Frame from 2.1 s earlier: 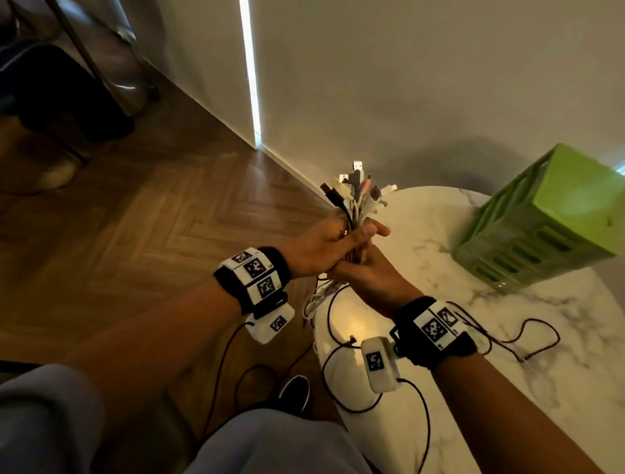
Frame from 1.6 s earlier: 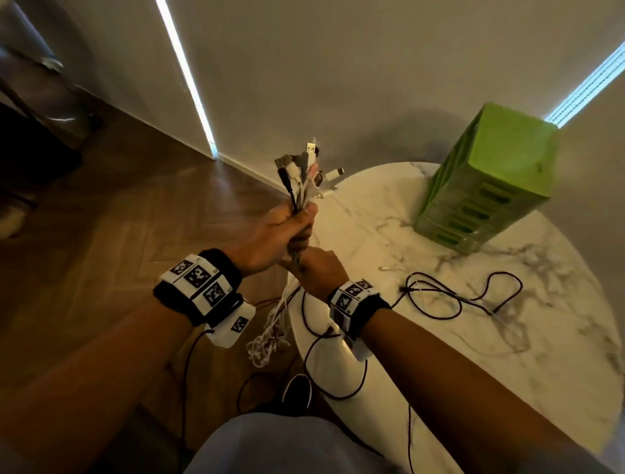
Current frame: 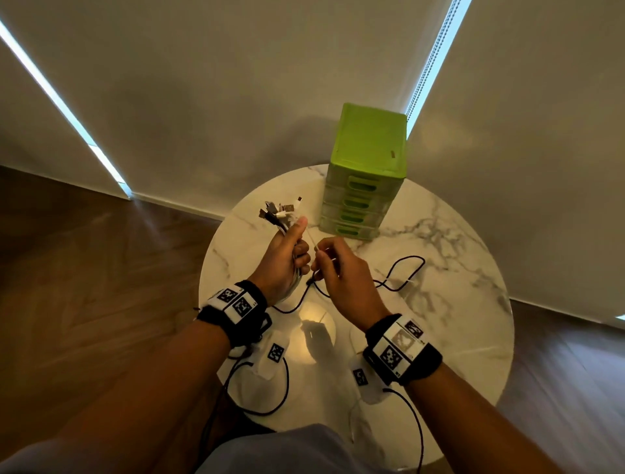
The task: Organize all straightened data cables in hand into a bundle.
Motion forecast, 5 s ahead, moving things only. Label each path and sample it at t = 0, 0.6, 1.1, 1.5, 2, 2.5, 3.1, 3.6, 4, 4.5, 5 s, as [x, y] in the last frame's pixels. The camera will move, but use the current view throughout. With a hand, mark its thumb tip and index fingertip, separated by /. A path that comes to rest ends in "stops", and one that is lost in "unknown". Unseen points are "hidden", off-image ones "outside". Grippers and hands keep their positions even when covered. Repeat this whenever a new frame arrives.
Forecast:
bundle of data cables: [290, 237] [282, 228] [258, 196] [313, 219] [260, 186] [320, 234] [265, 208] [118, 231] [35, 279] [15, 300] [33, 284]
white data cable: [316, 250] [303, 277] [324, 264] [332, 236] [320, 274] [357, 263] [325, 242] [145, 271] [78, 348] outside outside
left hand: [303, 219]/[300, 237] [289, 215]/[297, 229] [267, 182]/[273, 202] [325, 206]/[340, 230] [271, 172]/[278, 179] [338, 230]/[333, 216] [298, 214]/[285, 215] [129, 206]/[139, 215] [40, 248]/[62, 252] [24, 271]/[45, 272] [33, 249]/[57, 256]
right hand: [321, 252]/[317, 252] [319, 279]/[316, 300] [369, 278]/[372, 293] [342, 238]/[335, 240] [359, 299]/[368, 315] [366, 246]/[361, 261] [350, 236]/[346, 246] [235, 225]/[228, 229] [201, 308]/[186, 304] [74, 279]/[68, 277] [108, 316]/[100, 286]

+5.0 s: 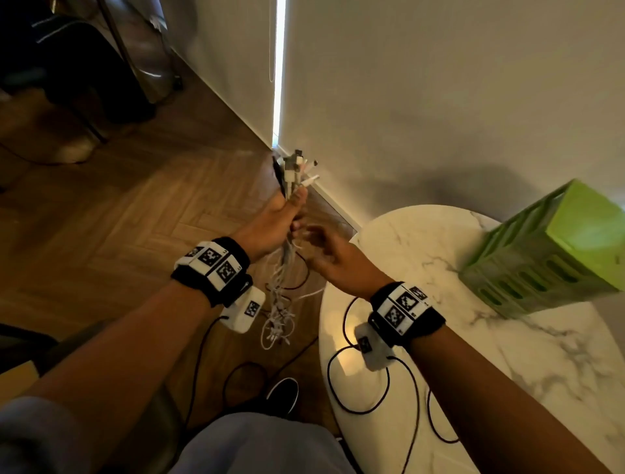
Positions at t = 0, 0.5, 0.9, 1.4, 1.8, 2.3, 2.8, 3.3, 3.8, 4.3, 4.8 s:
bundle of data cables: [290, 210] [324, 206] [348, 223] [363, 183] [357, 197] [366, 237] [395, 276] [428, 272] [479, 322] [509, 320] [510, 311]
black data cable: [352, 347] [352, 347] [352, 347] [352, 347] [352, 347] [352, 347] [352, 347] [352, 347] [554, 433] hidden outside
left hand: [310, 185]/[314, 197] [361, 192]/[354, 200] [362, 234]/[362, 222] [316, 198]/[309, 200] [305, 229]/[299, 226] [372, 237]/[381, 227] [429, 280]/[430, 315] [449, 267]/[449, 284] [499, 324]/[500, 338] [547, 329]/[522, 327] [537, 313]/[525, 321]
right hand: [306, 260]/[304, 231] [317, 217]/[315, 195] [333, 224]/[319, 236] [337, 182]/[334, 203] [338, 195]/[356, 209] [352, 250]/[358, 256] [334, 302]/[343, 298] [406, 336]/[420, 320] [463, 421]/[461, 427] [587, 368]/[573, 355] [517, 343]/[504, 350]

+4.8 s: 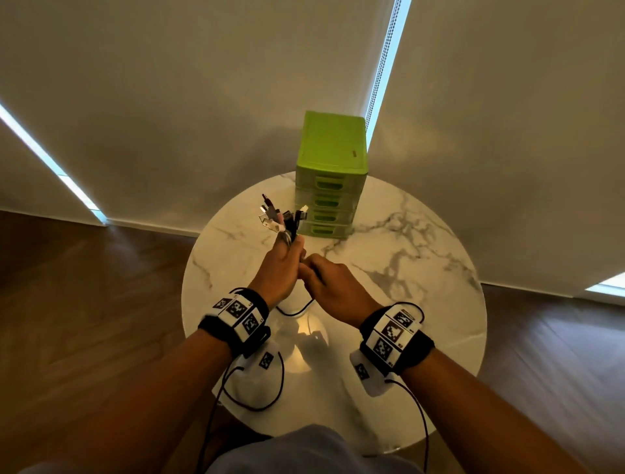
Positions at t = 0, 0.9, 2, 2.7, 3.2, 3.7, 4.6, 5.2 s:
bundle of data cables: [287, 244] [214, 179] [241, 194] [259, 209] [217, 189] [284, 229] [275, 232] [287, 238]
black data cable: [308, 305] [292, 278] [282, 263] [267, 265] [285, 265] [250, 256] [268, 215] [232, 274]
left hand: [300, 234]/[305, 243] [226, 162]/[231, 182] [255, 183]/[256, 199] [270, 201]/[277, 208] [236, 179]/[234, 185] [309, 216]/[311, 233] [292, 224]/[295, 223] [310, 236]/[301, 247]
right hand: [299, 265]/[300, 276] [335, 281]/[344, 302] [343, 274]/[352, 295] [295, 276]/[305, 293] [343, 292]/[351, 310] [303, 241]/[292, 249] [333, 240]/[333, 258] [304, 267]/[300, 277]

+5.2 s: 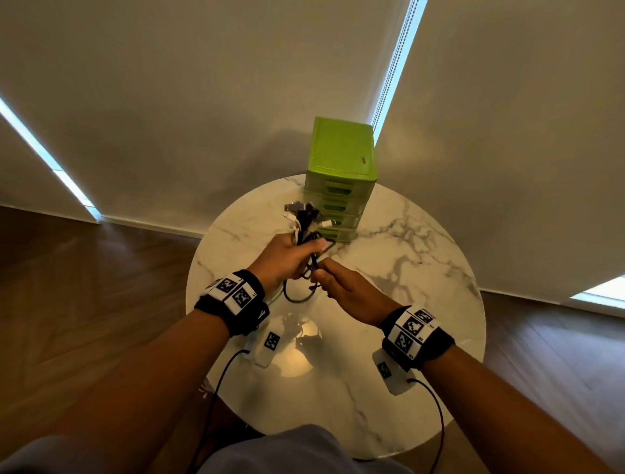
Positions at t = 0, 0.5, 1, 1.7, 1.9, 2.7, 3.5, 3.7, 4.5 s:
bundle of data cables: [301, 241] [291, 225] [399, 284] [395, 312] [365, 279] [314, 248] [285, 238] [286, 241] [262, 237]
black data cable: [311, 279] [387, 300] [462, 380] [437, 344] [418, 362] [390, 273] [345, 266] [369, 292] [338, 270]
left hand: [323, 240]/[315, 251] [320, 212]/[319, 223] [431, 284]/[421, 290] [416, 315]/[405, 323] [384, 276]/[386, 286] [327, 229]/[333, 249] [299, 226]/[305, 240] [300, 229]/[306, 245] [272, 218]/[279, 239]
right hand: [317, 271]/[313, 280] [407, 298]/[409, 309] [499, 394]/[497, 400] [443, 361]/[433, 365] [440, 400]/[432, 400] [388, 286]/[383, 294] [343, 273]/[339, 281] [373, 322]/[385, 308] [344, 274]/[342, 282]

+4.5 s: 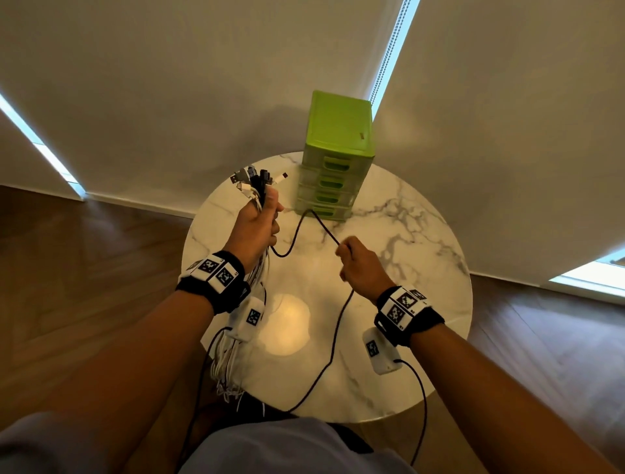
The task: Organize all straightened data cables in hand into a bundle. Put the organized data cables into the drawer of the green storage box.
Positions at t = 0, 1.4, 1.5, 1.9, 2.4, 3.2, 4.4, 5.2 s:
bundle of data cables: [262, 208] [173, 233] [172, 236] [180, 251] [175, 193] [215, 168] [342, 237] [317, 248]
black data cable: [337, 242] [206, 337] [199, 335] [185, 341] [170, 298] [152, 242] hidden hidden
left hand: [272, 189]/[280, 210] [194, 186]/[177, 189] [202, 192]/[167, 153] [205, 181]/[190, 177] [179, 291]/[173, 291] [170, 284]/[165, 243] [309, 257]/[288, 262] [290, 255]/[286, 244]
right hand: [341, 247]/[340, 256] [162, 255]/[154, 245] [167, 252]/[175, 250] [163, 247]/[172, 254] [132, 192]/[162, 192] [187, 150]/[203, 156] [316, 217]/[305, 220] [302, 226]/[302, 247]

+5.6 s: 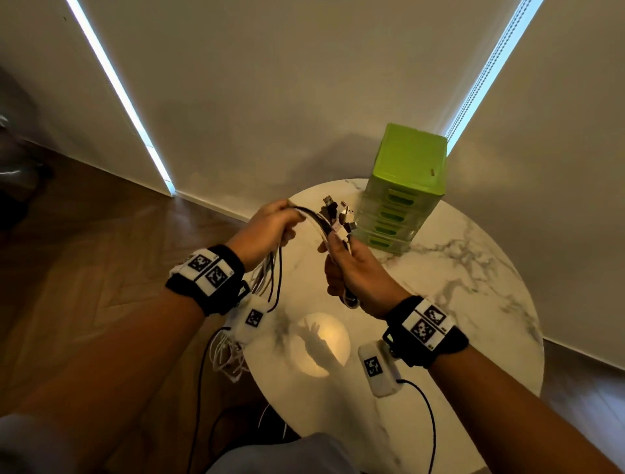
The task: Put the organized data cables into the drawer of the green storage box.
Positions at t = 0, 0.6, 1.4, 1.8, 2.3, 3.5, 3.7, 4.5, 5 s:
bundle of data cables: [332, 239] [323, 232] [364, 211] [377, 210] [327, 247] [385, 239] [386, 239] [411, 239] [433, 218]
left hand: [298, 216]/[302, 221] [316, 203]/[333, 208] [338, 274]/[333, 283] [310, 297]/[303, 292] [303, 248]/[305, 224] [374, 203]/[382, 209] [379, 210]/[378, 216] [404, 228]/[395, 192] [382, 241]/[402, 283]
right hand: [331, 232]/[323, 254] [303, 250]/[306, 242] [336, 203]/[336, 222] [354, 207]/[368, 219] [308, 249]/[315, 253] [355, 244]/[366, 218] [356, 255]/[367, 220] [386, 244]/[386, 236] [405, 217]/[405, 214]

